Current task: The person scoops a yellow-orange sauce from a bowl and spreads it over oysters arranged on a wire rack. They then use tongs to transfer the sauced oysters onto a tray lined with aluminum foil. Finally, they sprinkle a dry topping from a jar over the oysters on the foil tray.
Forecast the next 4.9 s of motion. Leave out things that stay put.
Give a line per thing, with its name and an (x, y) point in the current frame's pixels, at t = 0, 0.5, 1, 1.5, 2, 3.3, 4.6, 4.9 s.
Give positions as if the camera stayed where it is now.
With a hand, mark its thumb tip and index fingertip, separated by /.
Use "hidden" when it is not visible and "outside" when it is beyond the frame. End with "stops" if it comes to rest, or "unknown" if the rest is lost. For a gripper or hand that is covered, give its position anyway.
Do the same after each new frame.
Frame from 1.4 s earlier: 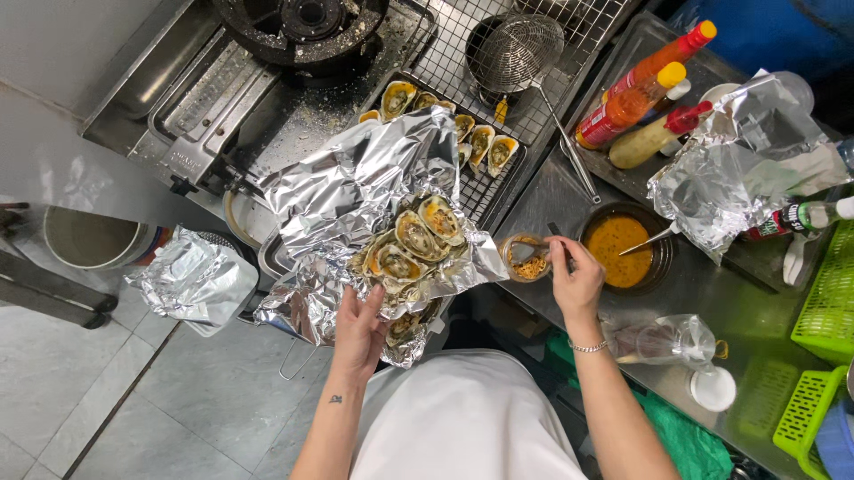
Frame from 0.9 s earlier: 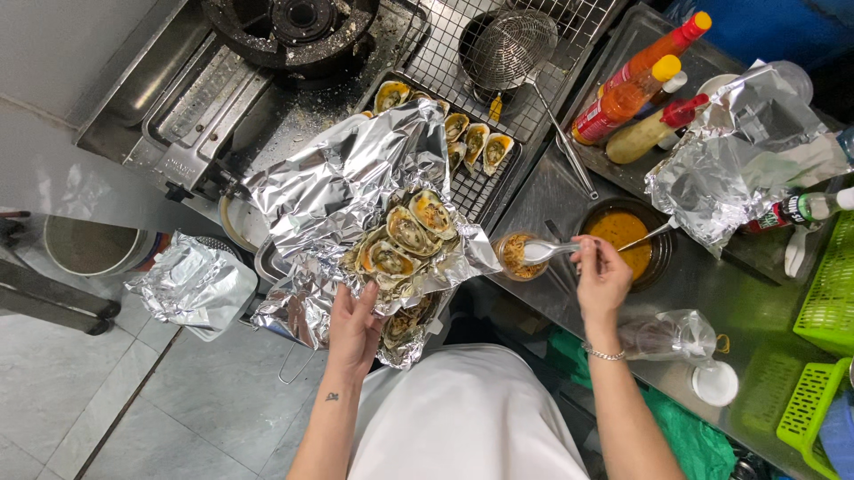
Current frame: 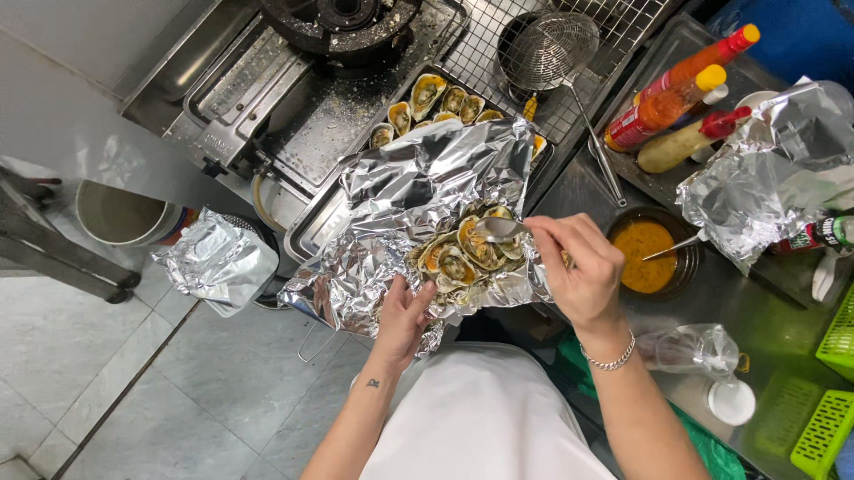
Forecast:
foil-lined tray of oysters: (456, 233) (428, 231) (407, 226) (409, 229) (434, 231) (456, 231) (280, 229) (289, 220)
metal spoon: (512, 229) (594, 243) (556, 258) (556, 256) (590, 242) (570, 225) stops
metal tongs: (590, 241) (590, 241) (590, 241) (590, 241) (590, 241) (590, 241) (590, 241) (599, 281)
left hand: (432, 285)/(419, 286) (412, 276)/(401, 269) (390, 280)/(373, 287) (392, 283)/(376, 293) (417, 277)/(404, 275) (437, 276)/(427, 272) (291, 306)/(276, 287) (292, 299)/(280, 282)
right hand: (534, 225)/(522, 222) (634, 240)/(621, 238) (575, 251)/(565, 250) (588, 249)/(575, 249) (639, 233)/(622, 230) (628, 238)/(613, 232) (584, 306)/(597, 299) (576, 301)/(601, 292)

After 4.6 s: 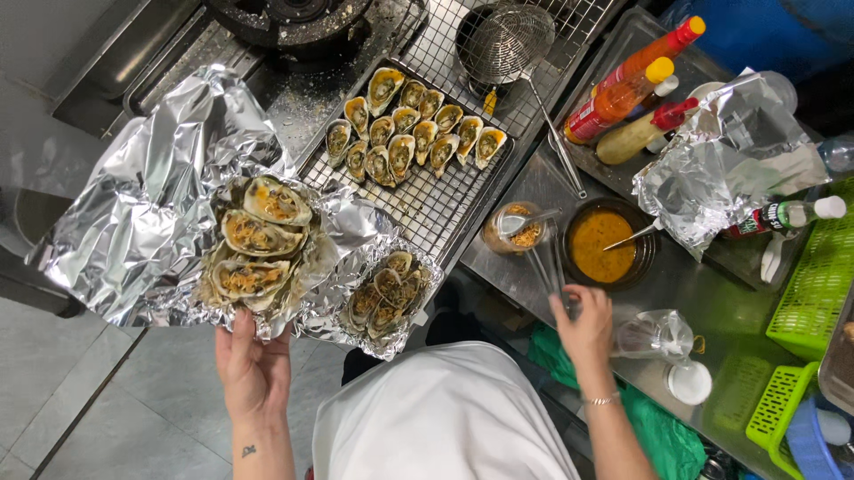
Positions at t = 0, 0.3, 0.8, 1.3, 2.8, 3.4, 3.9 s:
foil-lined tray of oysters: (233, 233) (243, 223) (255, 227) (258, 224) (224, 255) (216, 273) (212, 285)
metal tongs: (550, 271) (556, 279) (540, 266) (552, 287) (292, 224) (287, 199) (313, 205)
left hand: (247, 314)/(232, 294) (248, 306)/(236, 289) (262, 307)/(254, 296) (261, 302)/(252, 286) (239, 330)/(229, 309) (238, 349)/(225, 327) (236, 352)/(223, 336)
right hand: (552, 298)/(564, 291) (544, 293)/(567, 283) (515, 255)/(521, 257) (550, 238)/(554, 230) (464, 219)/(457, 219) (439, 192)/(436, 201) (454, 194)/(448, 200)

